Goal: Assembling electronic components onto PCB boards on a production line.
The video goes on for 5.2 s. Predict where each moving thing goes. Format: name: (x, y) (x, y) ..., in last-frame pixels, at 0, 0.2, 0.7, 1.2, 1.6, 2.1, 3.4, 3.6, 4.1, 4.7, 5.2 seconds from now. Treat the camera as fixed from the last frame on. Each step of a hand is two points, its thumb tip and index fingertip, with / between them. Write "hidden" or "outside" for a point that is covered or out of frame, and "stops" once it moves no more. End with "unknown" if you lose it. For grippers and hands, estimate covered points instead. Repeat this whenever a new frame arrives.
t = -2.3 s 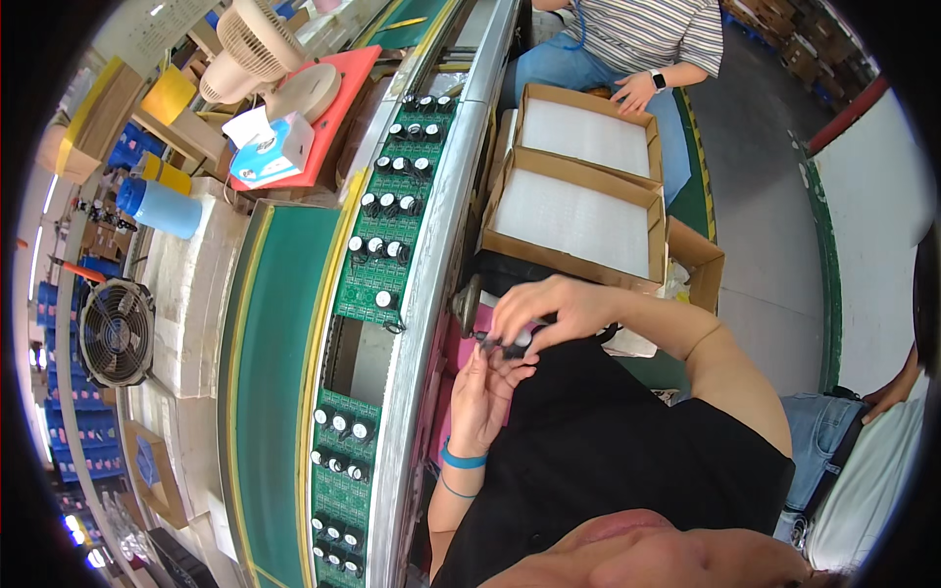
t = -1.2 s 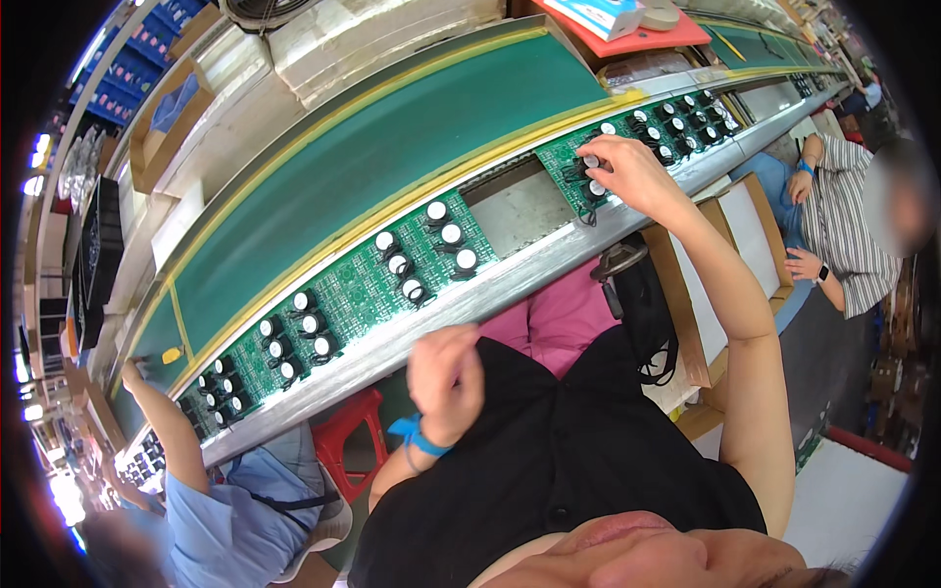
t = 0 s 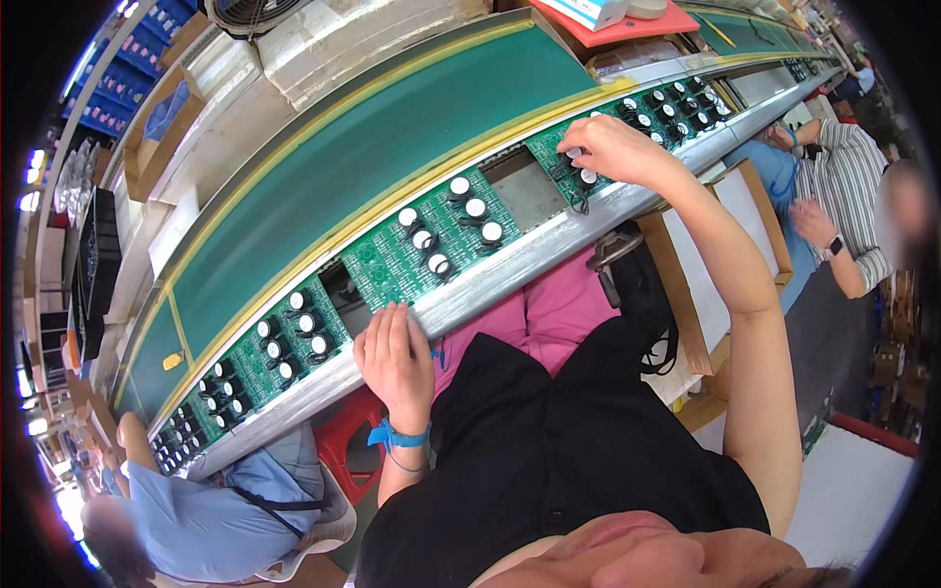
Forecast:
green circuit board with capacitors: (426, 240) (448, 226) (470, 216) stops
left hand: (408, 324)/(400, 307) (430, 313)/(422, 296) (447, 300)/(442, 285) (430, 298)/(428, 283) (434, 295)/(432, 279) (440, 296)/(439, 279) (426, 297)/(424, 281) (421, 296)/(419, 280) (434, 294)/(431, 281) (446, 308)/(437, 291) (414, 365)/(395, 361)
right hand: (579, 161)/(564, 148) (580, 164)/(563, 149) (574, 163)/(562, 151) (563, 164)/(555, 159) (572, 164)/(571, 159) (572, 163)/(560, 147) (726, 375)/(734, 392) (768, 525)/(770, 570) (767, 558)/outside (787, 460)/(794, 471) (719, 284)/(740, 309)

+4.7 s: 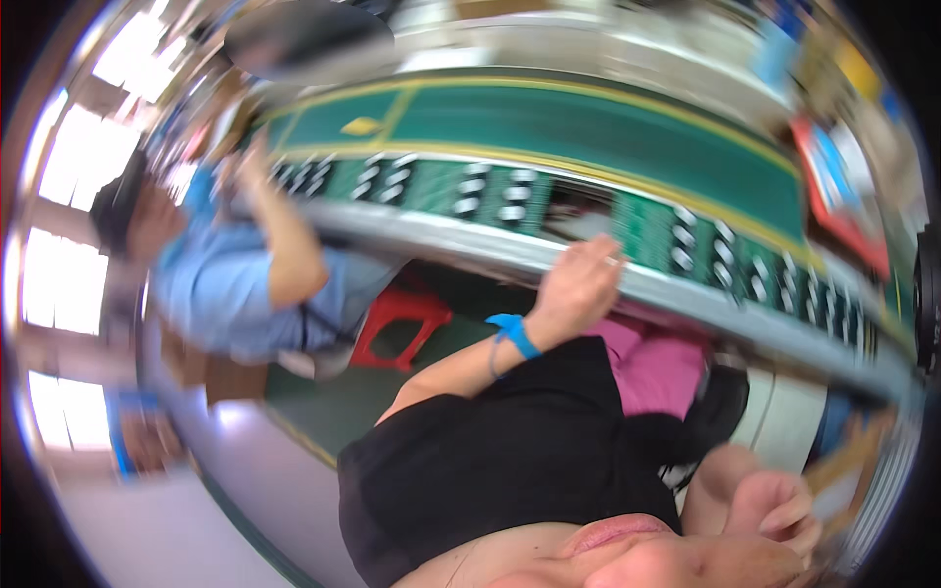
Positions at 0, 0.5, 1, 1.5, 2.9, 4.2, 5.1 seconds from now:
left hand: (613, 278)/(625, 259) (559, 291)/(568, 266) (379, 500)/(433, 508) (340, 505)/(371, 507) (669, 370)/(677, 365) (684, 332)/(688, 333) (641, 254)/(650, 239)
right hand: (755, 568)/(760, 574) (802, 383)/(809, 399) (821, 378)/(830, 402) (799, 477)/(798, 507) (798, 289)/(798, 280) (773, 261)/(791, 251) (780, 315)/(796, 314)

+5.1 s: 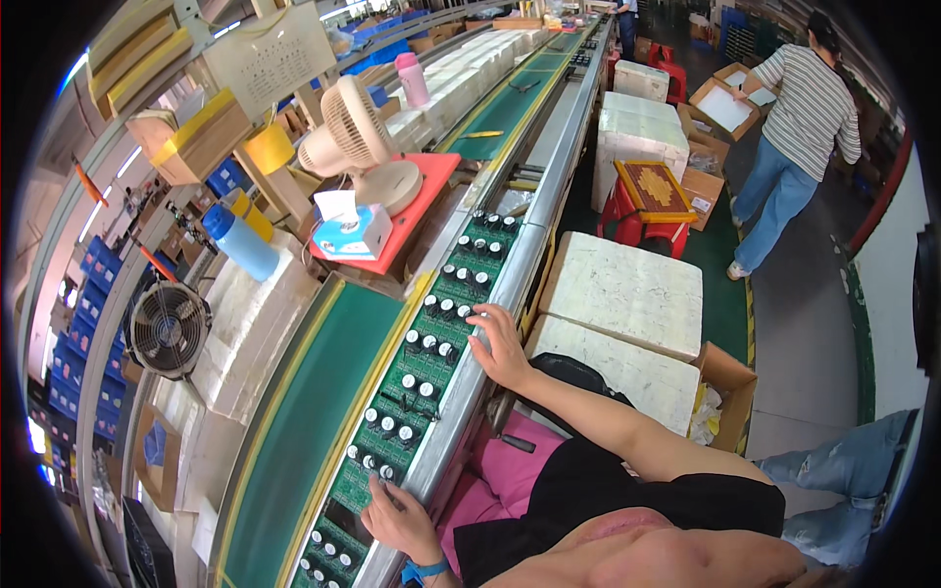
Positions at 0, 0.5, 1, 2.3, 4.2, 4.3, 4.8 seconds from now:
right hand: (472, 340)/(473, 321) (477, 339)/(472, 319) (567, 302)/(609, 259) (747, 224)/(771, 217) (467, 314)/(470, 291) stops

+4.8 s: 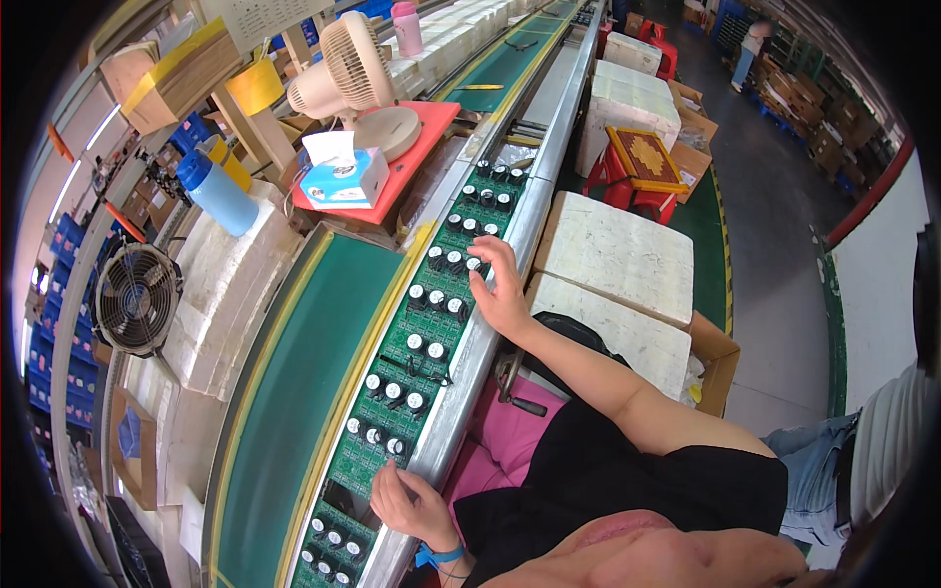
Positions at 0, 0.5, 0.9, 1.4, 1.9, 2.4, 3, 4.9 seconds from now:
right hand: (475, 273)/(474, 249) (682, 198)/(719, 178) (754, 208)/(776, 202) (739, 203)/(759, 192) (730, 221)/(751, 209) (595, 351)/(598, 344) (593, 362)/(581, 339) (511, 388)/(499, 382)

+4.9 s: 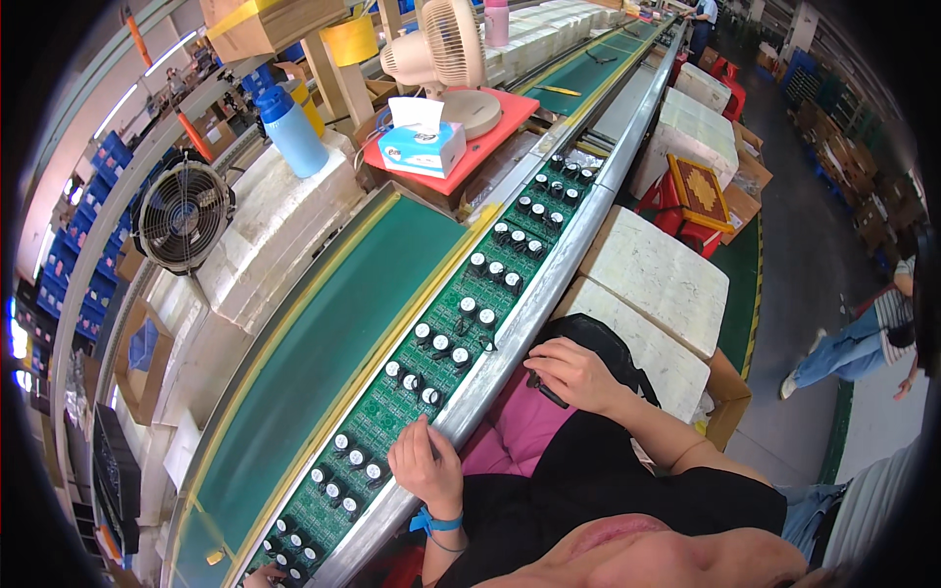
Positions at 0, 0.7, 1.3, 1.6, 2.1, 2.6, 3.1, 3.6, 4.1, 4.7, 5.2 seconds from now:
right hand: (542, 373)/(532, 365) (539, 375)/(529, 366) (541, 367)/(532, 359) (544, 353)/(534, 346) (533, 357)/(522, 350) (532, 361)/(521, 353) (545, 379)/(532, 367) (543, 381)/(532, 373) (547, 381)/(537, 374) (594, 206)/(585, 200) (592, 176)/(584, 168)

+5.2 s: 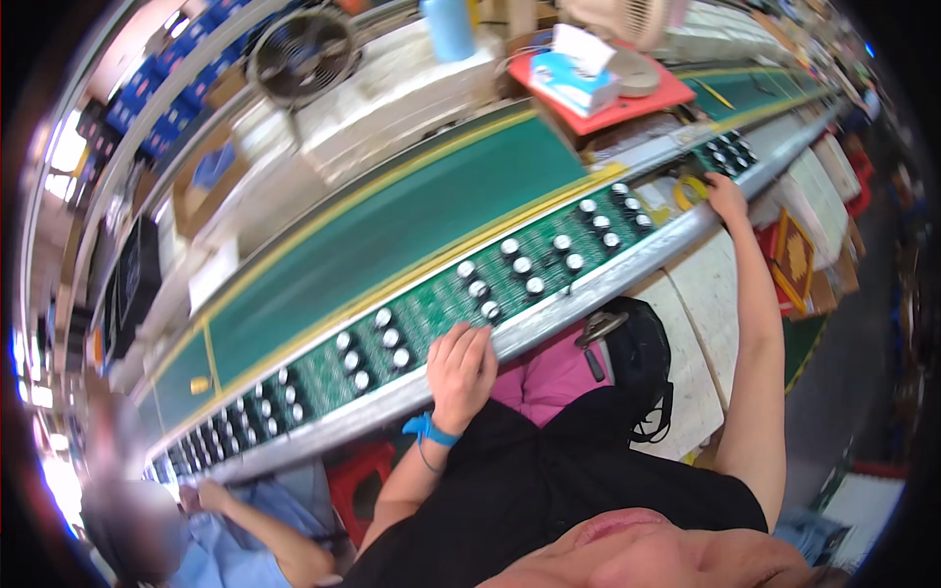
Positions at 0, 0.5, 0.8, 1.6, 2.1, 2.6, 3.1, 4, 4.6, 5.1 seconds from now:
green circuit board with capacitors: (479, 288) (479, 288) (479, 288) (479, 288) (479, 288) (489, 283) (517, 266) stops
left hand: (479, 342)/(480, 327) (384, 412)/(367, 396) (314, 442)/(289, 436) (363, 419)/(346, 405) (466, 361)/(458, 334) (504, 340)/(487, 307) (528, 330)/(519, 298) (516, 330)/(510, 309) stops
right hand: (711, 185)/(706, 173) (715, 176)/(715, 166) (717, 179)/(714, 171) (676, 196)/(671, 189) (657, 196)/(651, 188) (653, 202)/(644, 189) (694, 230)/(690, 215) (669, 338)/(666, 327) (670, 360)/(673, 352) (667, 369)/(666, 359)

